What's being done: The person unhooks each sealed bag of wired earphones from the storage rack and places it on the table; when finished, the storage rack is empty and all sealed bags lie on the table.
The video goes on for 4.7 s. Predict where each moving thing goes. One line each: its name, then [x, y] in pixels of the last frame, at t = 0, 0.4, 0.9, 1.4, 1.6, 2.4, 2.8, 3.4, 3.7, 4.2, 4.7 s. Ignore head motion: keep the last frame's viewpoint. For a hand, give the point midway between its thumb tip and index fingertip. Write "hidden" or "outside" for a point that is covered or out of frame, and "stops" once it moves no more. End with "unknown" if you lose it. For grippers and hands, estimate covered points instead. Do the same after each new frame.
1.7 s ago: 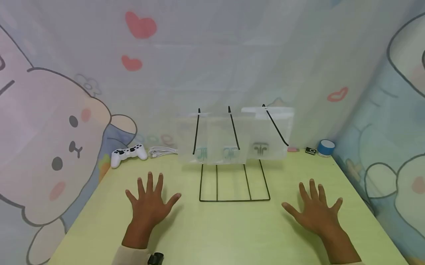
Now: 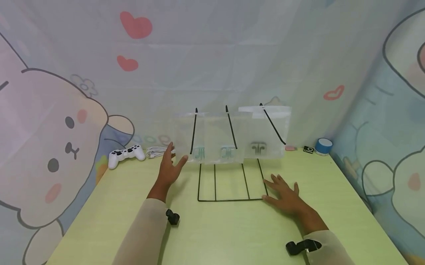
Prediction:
clear zip bag with teal earphones: [193, 139] [193, 139] [193, 139] [193, 139] [193, 139] [189, 142] [187, 145] [181, 150] [178, 153] [178, 160] [176, 168]
left hand: [180, 147] [182, 144] [179, 142] [187, 141] [187, 141] [180, 140] [178, 141] [174, 146] [171, 149] [170, 155] [168, 162]

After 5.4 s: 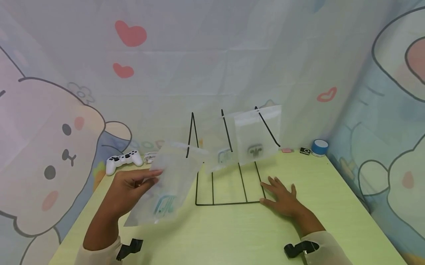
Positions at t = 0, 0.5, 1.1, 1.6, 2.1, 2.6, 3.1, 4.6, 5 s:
clear zip bag with teal earphones: [170, 180] [168, 185] [167, 190] [165, 191] [156, 184] [151, 181] [158, 177] [171, 179] [173, 182]
left hand: [162, 174] [160, 180] [158, 184] [151, 185] [141, 176] [139, 170] [149, 167] [166, 170] [169, 174]

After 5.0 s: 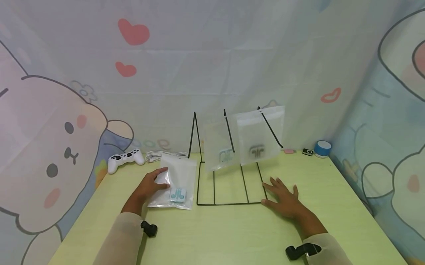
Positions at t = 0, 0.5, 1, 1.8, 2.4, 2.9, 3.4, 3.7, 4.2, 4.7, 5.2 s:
left hand: [170, 174] [171, 176] [170, 177] [174, 171] [190, 169] [201, 165] [208, 159] [209, 156] [211, 152] [212, 151] [209, 150]

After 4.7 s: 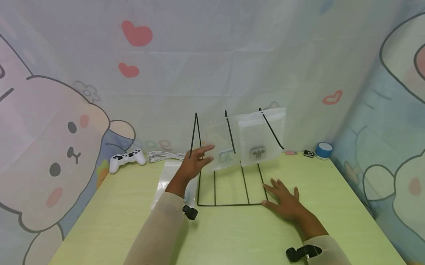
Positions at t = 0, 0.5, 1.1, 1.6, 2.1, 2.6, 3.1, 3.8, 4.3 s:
clear zip bag with light blue earphones: [222, 143] [218, 145] [216, 148] [216, 152] [215, 157] [216, 162] [218, 166] [218, 173] [219, 177]
left hand: [213, 151] [210, 151] [208, 152] [206, 155] [206, 159] [207, 164] [207, 168] [206, 176] [205, 179]

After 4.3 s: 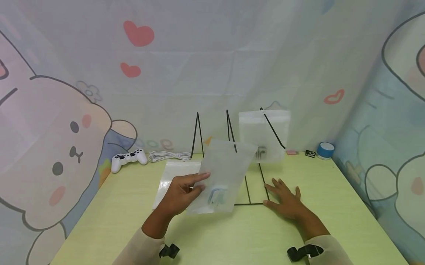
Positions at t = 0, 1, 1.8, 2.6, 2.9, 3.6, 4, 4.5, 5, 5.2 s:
clear zip bag with light blue earphones: [220, 177] [222, 185] [213, 195] [178, 190] [168, 184] [151, 179] [149, 174] [143, 174] [141, 178] [144, 181]
left hand: [206, 178] [206, 187] [195, 195] [158, 189] [152, 185] [140, 176] [139, 172] [135, 170] [135, 172] [138, 174]

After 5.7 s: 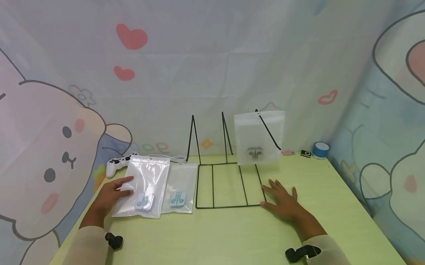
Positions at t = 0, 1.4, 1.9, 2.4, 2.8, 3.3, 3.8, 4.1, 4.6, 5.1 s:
left hand: [138, 181] [145, 177] [189, 180] [216, 184] [217, 188] stops

